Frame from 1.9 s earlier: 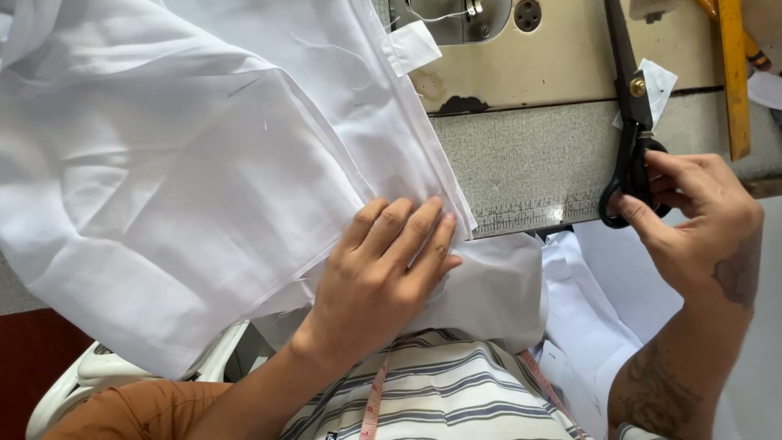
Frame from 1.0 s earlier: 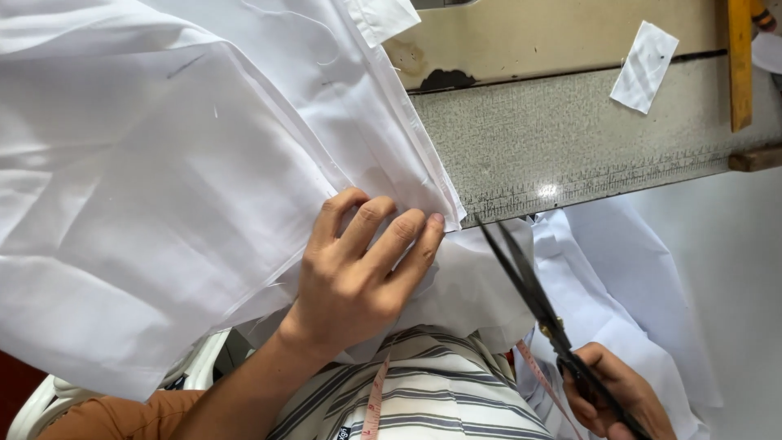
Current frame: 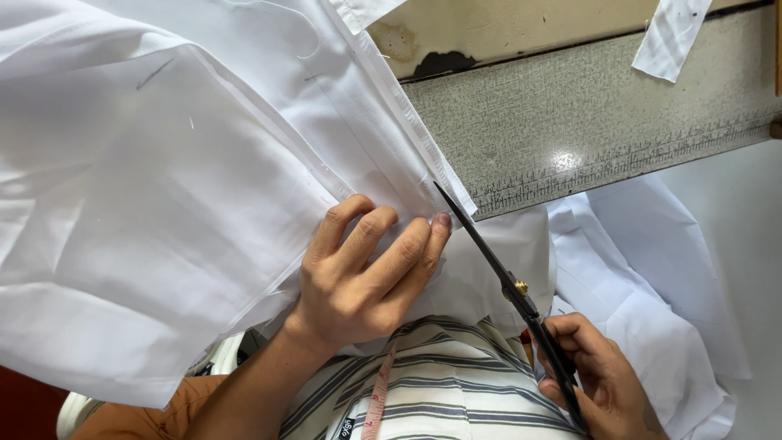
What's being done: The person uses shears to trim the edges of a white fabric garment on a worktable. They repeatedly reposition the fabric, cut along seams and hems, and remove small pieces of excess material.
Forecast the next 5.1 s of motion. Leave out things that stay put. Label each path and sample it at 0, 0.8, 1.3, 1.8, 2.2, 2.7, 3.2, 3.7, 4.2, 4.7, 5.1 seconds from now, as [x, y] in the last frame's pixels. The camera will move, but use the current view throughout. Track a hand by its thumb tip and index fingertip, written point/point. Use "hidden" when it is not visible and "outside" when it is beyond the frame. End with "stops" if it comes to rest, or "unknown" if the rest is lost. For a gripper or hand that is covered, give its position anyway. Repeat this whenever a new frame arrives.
black tailor's shears: [516, 292] [506, 271] [506, 275] [486, 250] [483, 251] [507, 287] [504, 285] [493, 279] [470, 252] [451, 234] [449, 231]
white fabric garment: [208, 171] [208, 171] [208, 171] [208, 171] [135, 149] [156, 185] [150, 172] stops
left hand: [438, 215]/[438, 225] [447, 215]/[444, 222] [449, 206]/[443, 219] [443, 205]/[445, 219] [216, 163]/[119, 43] [385, 213]/[270, 99] [413, 226]/[317, 77] [415, 229]/[320, 79] [412, 229]/[320, 79] [418, 225]/[279, 94] [420, 227]/[278, 94]
right hand: [538, 383]/[532, 342] [530, 366]/[534, 333] [529, 373]/[538, 342] [505, 344]/[517, 320] [510, 344]/[517, 326] [533, 376]/[534, 354] [523, 378]/[532, 343] [511, 372]/[523, 347] [490, 349]/[502, 320] [475, 341]/[488, 303] [472, 340]/[486, 303]

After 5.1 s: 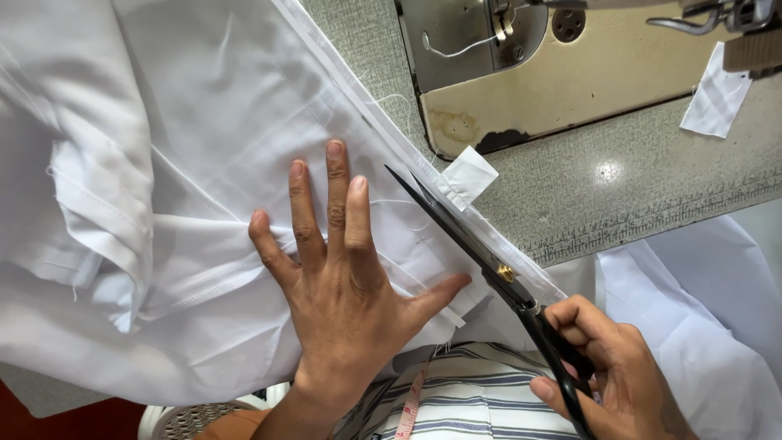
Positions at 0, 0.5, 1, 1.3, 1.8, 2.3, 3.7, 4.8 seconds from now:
black tailor's shears: [501, 277] [480, 248] [455, 219] [467, 232] [507, 282] [503, 288] [451, 243] [452, 250]
white fabric garment: [226, 220] [226, 220] [226, 220] [226, 220] [215, 210] [200, 213] [170, 209] [170, 209]
left hand: [476, 279]/[361, 182] [474, 276]/[361, 186] [473, 274]/[360, 185] [483, 296]/[373, 198] [308, 163]/[257, 162] [363, 136]/[316, 75] [395, 215]/[316, 72] [417, 261]/[331, 134]
right hand: [529, 384]/[540, 348] [508, 351]/[523, 330] [484, 325]/[502, 302] [499, 334]/[511, 312] [544, 363]/[547, 349] [537, 371]/[544, 359] [473, 347]/[493, 323] [486, 346]/[495, 327]

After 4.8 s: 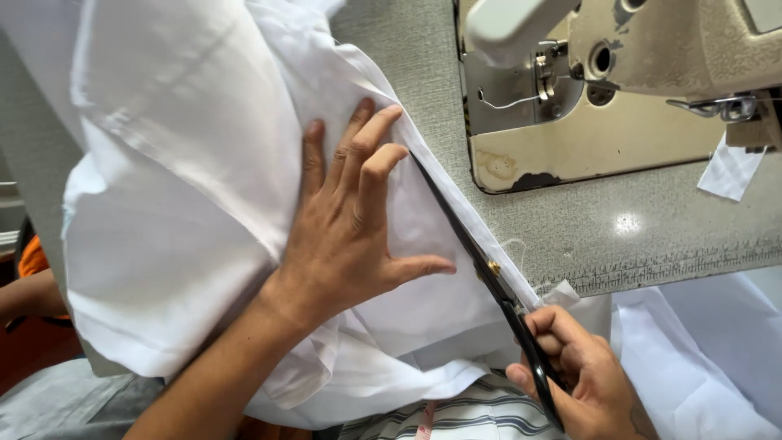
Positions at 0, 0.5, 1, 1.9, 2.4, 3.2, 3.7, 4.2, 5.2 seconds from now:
black tailor's shears: [489, 271] [498, 270] [490, 264] [470, 227] [634, 280] [759, 169] stops
white fabric garment: [257, 214] [247, 212] [247, 194] [247, 194] [285, 235] [332, 252] [295, 254] [279, 248] [275, 250]
narrow white fabric strip: [489, 242] [489, 242] [489, 242] [489, 242] [489, 242] [471, 223] [541, 347] [546, 276] [569, 253]
left hand: [458, 277]/[405, 159] [424, 170]/[369, 67] [436, 204]/[376, 58] [436, 204]/[378, 54] [474, 279]/[413, 153] [415, 196]/[386, 106] [328, 107]/[238, 100] unknown
right hand: [510, 367]/[520, 350] [521, 365]/[529, 350] [505, 367]/[520, 347] [483, 324]/[504, 312] [649, 377]/[645, 354] [452, 225]/[474, 188] [474, 244]/[475, 225] [503, 239]/[503, 213] [622, 248]/[627, 242]

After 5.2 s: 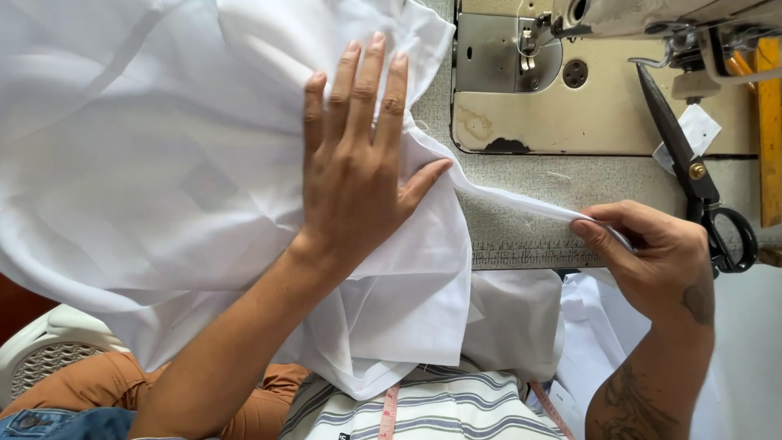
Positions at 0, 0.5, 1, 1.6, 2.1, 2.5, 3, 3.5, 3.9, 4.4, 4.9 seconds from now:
black tailor's shears: [696, 172] [696, 172] [699, 179] [687, 274] [553, 313] [527, 290] [522, 284] [521, 281] [509, 262] [499, 250] [510, 260]
white fabric garment: [244, 183] [256, 185] [275, 188] stops
narrow white fabric strip: [532, 205] [523, 208] [496, 221] stops
left hand: [458, 159]/[405, 71] [471, 208]/[448, 182] [459, 213]/[445, 177] [460, 223]/[446, 178] [461, 224]/[446, 171] [458, 227]/[445, 168] [457, 221]/[444, 167] [460, 235]/[433, 120] [464, 240]/[426, 117] [463, 230]/[406, 120] [463, 229]/[406, 118]
right hand: [577, 226]/[583, 222] [594, 214]/[605, 209] [684, 250]/[722, 218] [710, 378]/[702, 324] [595, 409]/[589, 379] [552, 380]/[555, 352] [547, 376]/[548, 346] [544, 371]/[552, 347] [529, 354]/[541, 332] [515, 342]/[534, 321] [537, 355]/[540, 330]

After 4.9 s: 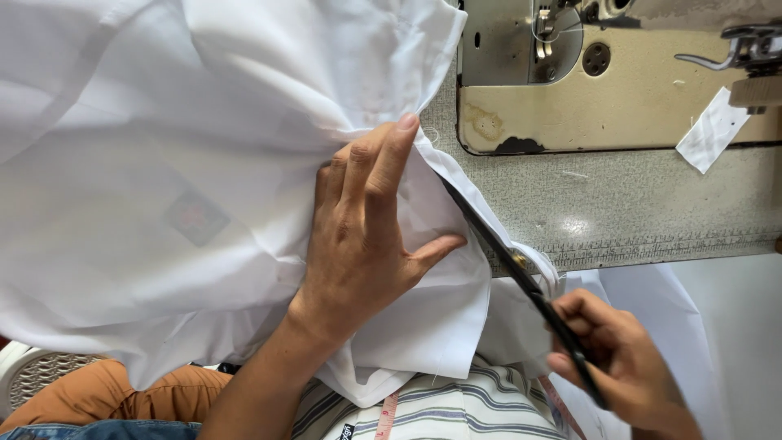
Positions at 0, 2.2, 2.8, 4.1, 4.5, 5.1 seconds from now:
black tailor's shears: [516, 265] [719, 165] [719, 165] [603, 367] [498, 363] [481, 337]
white fabric garment: [257, 189] outside [454, 121] [479, 154] stops
narrow white fabric strip: [490, 216] [490, 216] [490, 216] [345, 240] [352, 234] [367, 236]
left hand: [467, 239]/[404, 134] outside [448, 292]/[440, 261] [438, 278]/[441, 273] [454, 285]/[450, 280] [451, 286]/[460, 282]
right hand: [545, 362]/[547, 334] [518, 255]/[499, 210] [564, 261]/[549, 245] [631, 427]/outside outside/[512, 417] [506, 439]/[486, 395]

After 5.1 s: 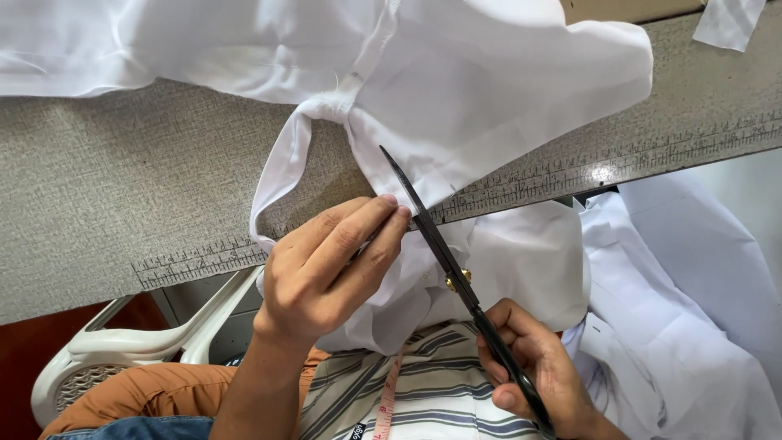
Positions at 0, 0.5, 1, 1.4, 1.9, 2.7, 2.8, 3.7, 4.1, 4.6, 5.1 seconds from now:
black tailor's shears: [458, 281] [460, 275] [467, 281] [459, 266] [461, 269] [473, 236] [477, 232] [515, 150] [496, 136] [512, 129] [521, 119]
narrow white fabric strip: [279, 171] [283, 166] [277, 169] [276, 166] [285, 165] [287, 136] [377, 194] [313, 141] [306, 148] [305, 160] [292, 177]
left hand: [393, 218]/[403, 211] [394, 215]/[403, 210] [392, 219]/[398, 216] [393, 213]/[397, 216] [394, 214]/[398, 218] [386, 171]/[361, 169] [371, 140]/[340, 127] [320, 149]/[311, 162] [305, 145]/[307, 158] [303, 150]/[314, 163] [286, 166]/[313, 184]
right hand: [500, 392]/[485, 349] [486, 379]/[490, 346] [495, 369]/[506, 355] [496, 377]/[500, 341] [480, 357]/[503, 352] [506, 321]/[539, 314] [515, 318]/[547, 310] [643, 220]/[630, 195] [629, 211]/[615, 169] [613, 187]/[639, 147] [636, 170]/[604, 112]

